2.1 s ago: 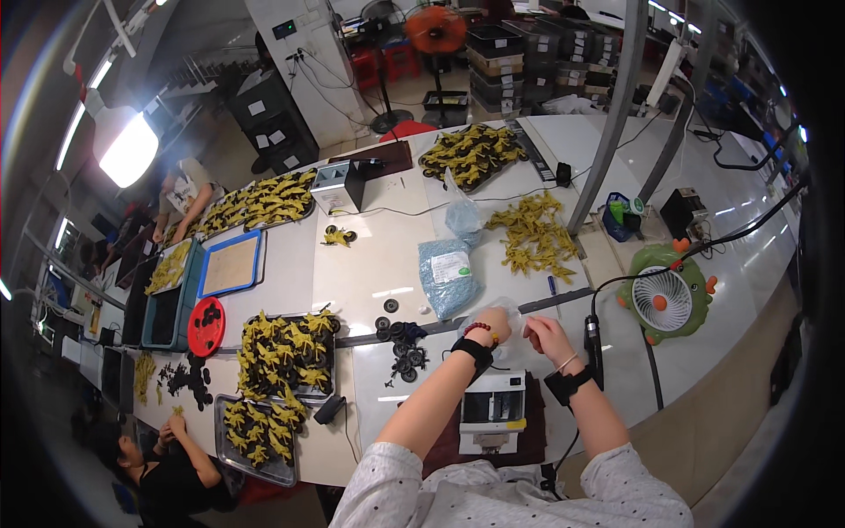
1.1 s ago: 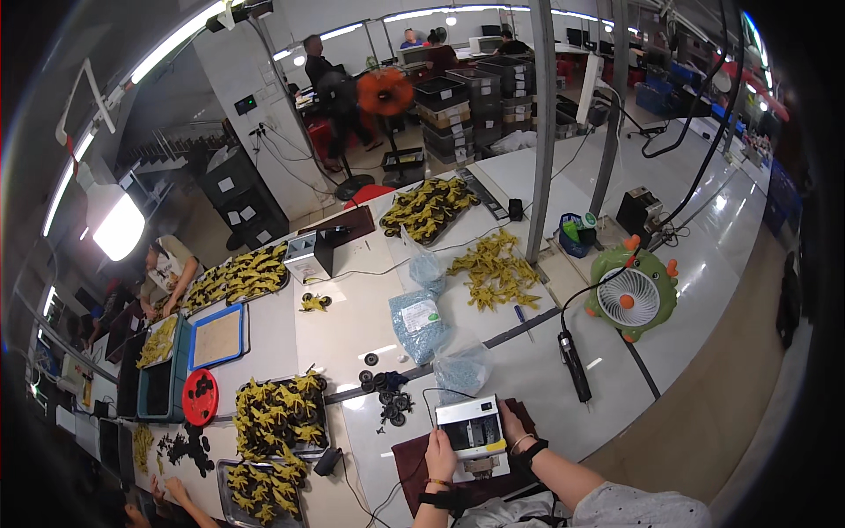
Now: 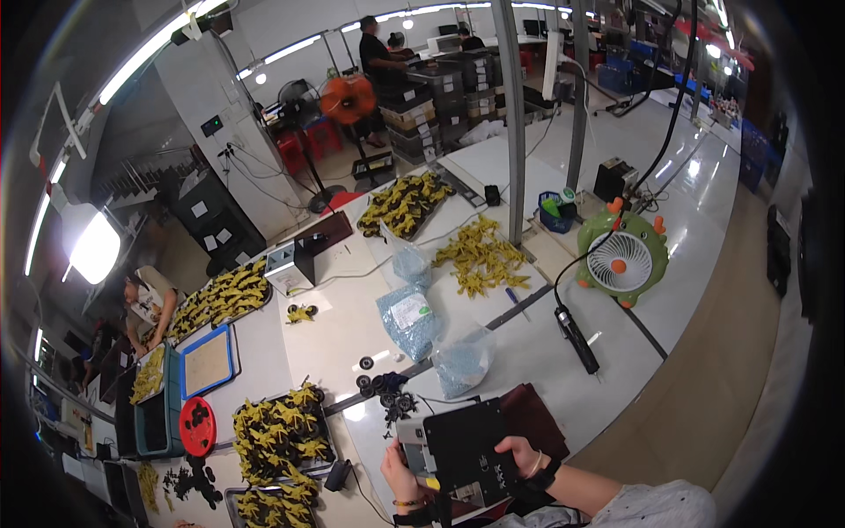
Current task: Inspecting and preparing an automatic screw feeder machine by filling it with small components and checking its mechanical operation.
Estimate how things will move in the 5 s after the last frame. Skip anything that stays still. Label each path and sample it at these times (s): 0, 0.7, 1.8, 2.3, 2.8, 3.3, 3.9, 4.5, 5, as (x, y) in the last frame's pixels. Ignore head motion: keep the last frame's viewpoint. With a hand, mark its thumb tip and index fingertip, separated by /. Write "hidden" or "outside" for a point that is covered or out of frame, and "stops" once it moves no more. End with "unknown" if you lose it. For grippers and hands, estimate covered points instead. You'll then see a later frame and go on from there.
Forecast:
screw feeder machine with yellow tape: (457, 454) (494, 443) (519, 433) (527, 429) (532, 425) (539, 420) (547, 413) (561, 402) (561, 398)
handful of blue screws: hidden hidden hidden hidden (484, 435) (480, 442) (475, 442) (440, 355) (444, 349)
left hand: (389, 449)/(405, 440) (459, 411)/(459, 402) (454, 430)/(469, 416) (459, 427)/(476, 412) (459, 428)/(476, 413) (457, 431)/(472, 420) (456, 431)/(464, 425) (423, 342)/(424, 331) (428, 339)/(435, 325)
right hand: (497, 446)/(474, 450) (525, 442)/(506, 421) (558, 423)/(529, 417) (565, 430)/(535, 421) (573, 430)/(543, 418) (589, 413)/(553, 398) (595, 406)/(557, 396) (603, 400)/(565, 384) (605, 395)/(567, 375)

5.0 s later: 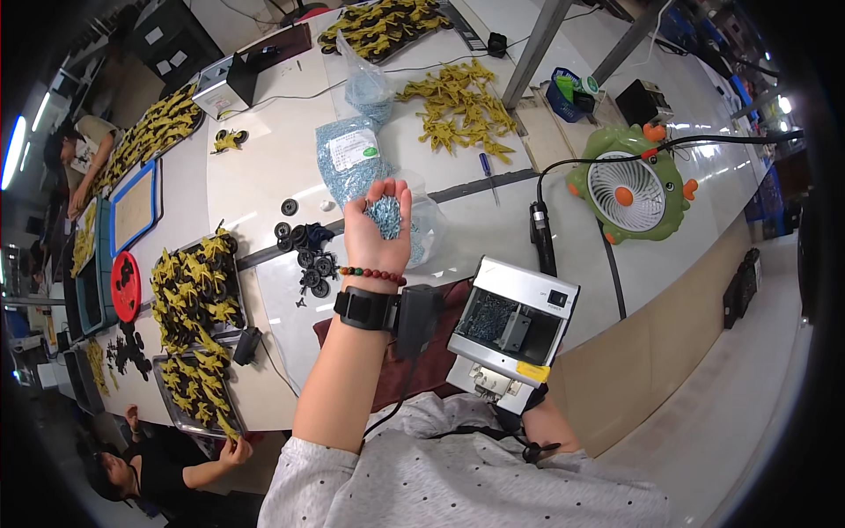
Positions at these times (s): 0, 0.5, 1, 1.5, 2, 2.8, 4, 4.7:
screw feeder machine with yellow tape: (512, 327) (508, 328) (500, 326) (486, 358) (490, 364) (504, 367) (499, 371) (496, 376)
handful of blue screws: (384, 216) (393, 250) hidden hidden hidden hidden hidden hidden
left hand: (365, 197)/(379, 181) (376, 236)/(391, 228) (366, 203)/(388, 209) (397, 315)/(423, 298) (412, 311)/(438, 292) (416, 315)/(439, 308) (415, 313)/(438, 311) (413, 314)/(433, 314)
right hand: (561, 348)/(528, 300) (558, 341)/(520, 297) (558, 338)/(518, 299) (541, 368)/(508, 340) (532, 386)/(504, 352) (555, 397)/(520, 353) (543, 431)/(519, 384) (530, 452)/(515, 392)

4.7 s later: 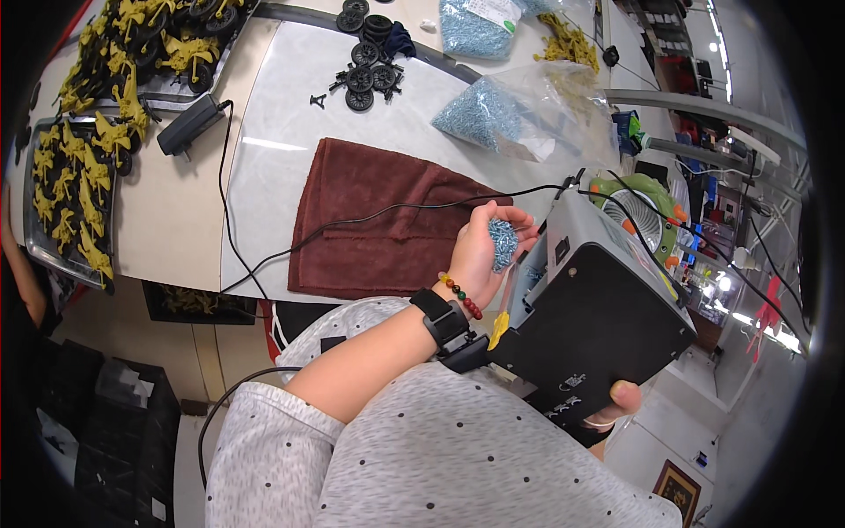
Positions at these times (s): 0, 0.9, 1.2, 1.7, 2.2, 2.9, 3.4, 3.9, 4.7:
screw feeder machine with yellow tape: (591, 312) (591, 299) (580, 281) (564, 300) (553, 292) (558, 282) (488, 277) (482, 261) (477, 255)
handful of blue screws: (500, 243) (496, 238) (474, 217) (576, 97) (518, 120) hidden hidden hidden hidden
left hand: (494, 200)/(523, 215) (484, 196)/(512, 209) (460, 174)/(480, 185) (569, 58)/(589, 60) (511, 85)/(534, 87) (569, 73)/(572, 99) (385, 141)/(386, 126) (349, 202)/(340, 189) (348, 166)/(342, 164)
right hand: (614, 392)/(607, 334) (627, 376)/(605, 319) (613, 342)/(584, 287) (600, 337)/(578, 286) (589, 333)/(570, 285) (592, 320)/(564, 271) (520, 311)/(504, 295) (525, 287)/(496, 261) (521, 277)/(494, 256)

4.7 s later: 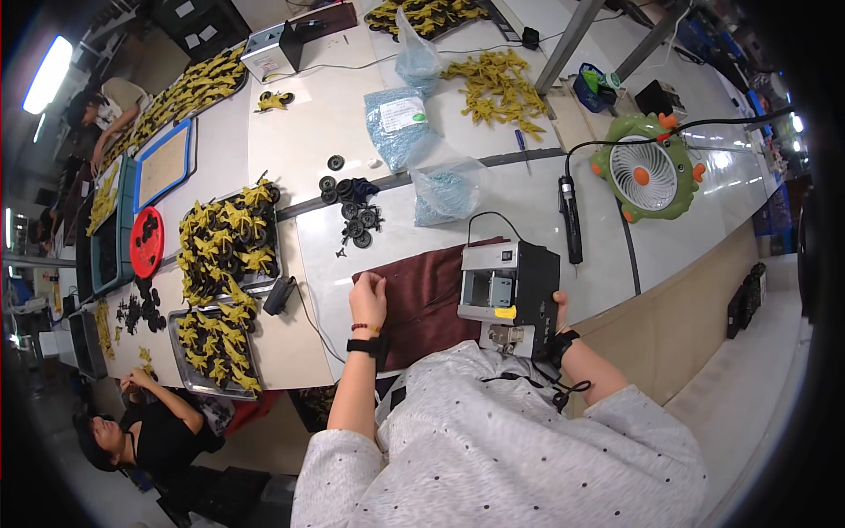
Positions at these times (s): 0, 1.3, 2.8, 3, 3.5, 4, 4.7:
screw feeder machine with yellow tape: (508, 294) (504, 294) (504, 293) (503, 293) (504, 287) (507, 286) (583, 323)
left hand: (384, 281)/(379, 282) (391, 277)/(392, 278) (420, 304)/(404, 311) (419, 303)/(407, 311) (390, 233)/(397, 248) (472, 180)/(464, 179) (470, 314)/(495, 271)
right hand: (555, 292)/(526, 287) (549, 294)/(519, 289) (548, 290)/(520, 285) (548, 290)/(520, 286) (550, 287)/(523, 281) (551, 290)/(522, 284) (624, 360)/(600, 307)

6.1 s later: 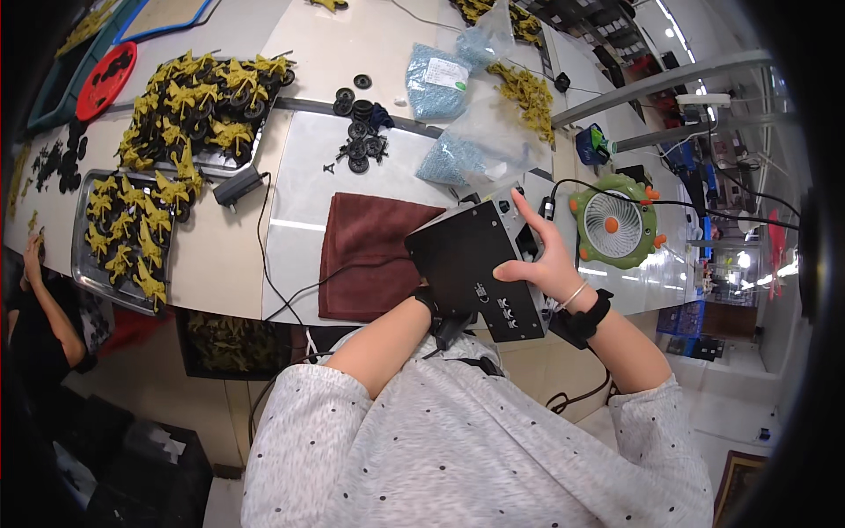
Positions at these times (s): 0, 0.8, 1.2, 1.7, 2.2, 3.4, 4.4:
screw feeder machine with yellow tape: (478, 264) (474, 241) (484, 255) (460, 260) (485, 272) (463, 270) (451, 274)
left hand: (466, 220)/(491, 216) (465, 213)/(498, 204) (460, 218)/(500, 216) (439, 239)/(464, 248) (406, 232)/(427, 237) (491, 157)/(478, 150) (432, 269)/(415, 221)
right hand: (502, 278)/(512, 194) (487, 298)/(500, 197) (475, 309)/(493, 209) (437, 290)/(458, 197) (523, 285)/(499, 254) (494, 276)/(463, 259) (461, 255)/(453, 257)

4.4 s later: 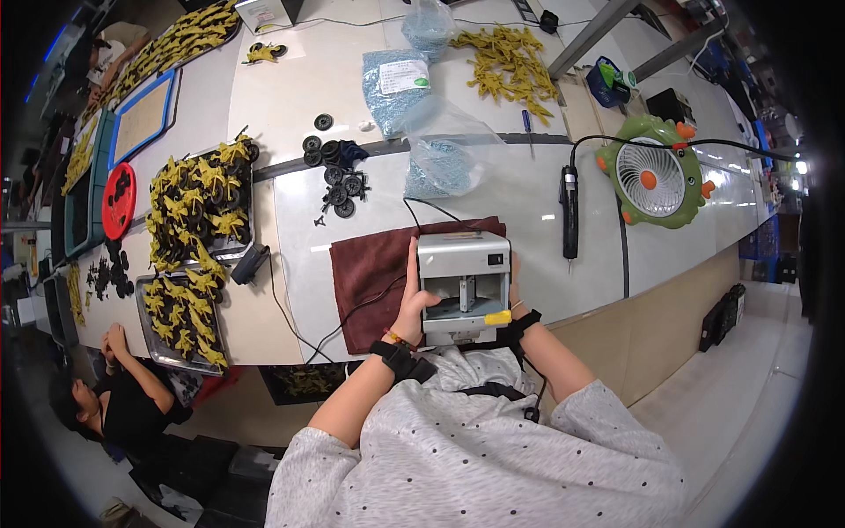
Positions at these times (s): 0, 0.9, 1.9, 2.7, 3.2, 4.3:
open clear bag of blue screws: (445, 162) (466, 153) (494, 110) stops
left hand: (425, 298)/(408, 248) (280, 254)/(262, 235) (261, 70)/(222, 54) (279, 9)/(262, 3) (238, 17)/(234, 15) (251, 21)/(262, 26)
right hand: (486, 250)/(483, 252) (504, 127)/(494, 138) (564, 48)/(563, 26) (518, 87)/(519, 82) (515, 69)/(512, 67) (303, 4)/(297, 18)

